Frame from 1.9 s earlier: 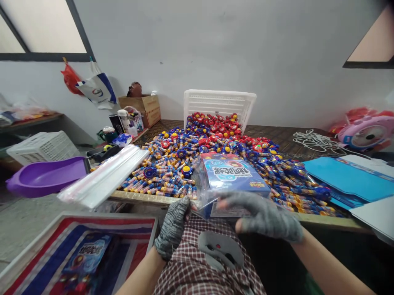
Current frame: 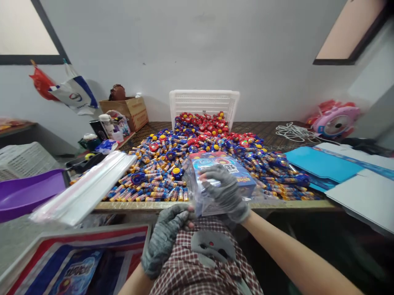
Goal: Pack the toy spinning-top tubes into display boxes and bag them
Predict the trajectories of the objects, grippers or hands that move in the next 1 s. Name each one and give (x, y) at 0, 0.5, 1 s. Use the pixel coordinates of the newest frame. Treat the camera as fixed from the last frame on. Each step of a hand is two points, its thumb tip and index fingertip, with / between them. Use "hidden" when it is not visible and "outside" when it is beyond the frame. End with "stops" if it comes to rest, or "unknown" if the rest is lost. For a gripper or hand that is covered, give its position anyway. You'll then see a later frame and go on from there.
clear plastic bag: (219, 188) (217, 202) (217, 203)
left hand: (191, 215)/(192, 210) (141, 220)/(145, 216) (190, 198)/(208, 205)

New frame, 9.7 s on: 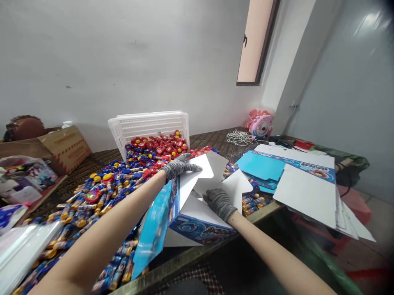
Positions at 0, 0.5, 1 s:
blue and white display box: (204, 207) (213, 208) (209, 204)
blue cardboard insert: (153, 228) (157, 239) (148, 234)
left hand: (201, 170)/(193, 156) (213, 170)/(203, 162) (209, 173)/(199, 156)
right hand: (205, 195)/(209, 195) (202, 211)/(203, 190) (204, 220)/(199, 190)

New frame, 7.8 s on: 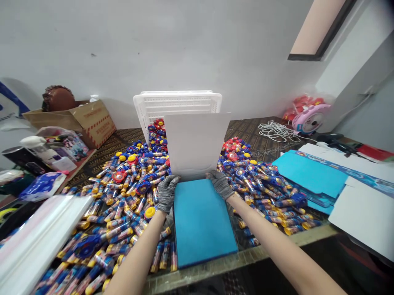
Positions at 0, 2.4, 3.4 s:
blue spinning-top tube: hidden (130, 199) (180, 190)
left hand: (178, 178)/(180, 179) (141, 199)/(137, 191) (165, 173)/(163, 170)
right hand: (204, 173)/(204, 177) (200, 196)/(193, 186) (238, 178)/(237, 163)

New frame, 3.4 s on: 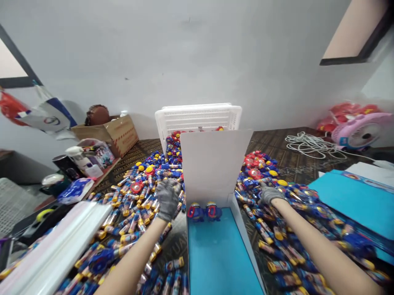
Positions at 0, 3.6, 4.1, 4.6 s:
blue spinning-top tube: hidden (188, 244) (220, 259) (219, 255)
blue spinning-top tube: hidden hidden (271, 280) outside
left hand: (179, 189)/(178, 184) (183, 238)/(184, 224) (224, 268)/(226, 255) outside

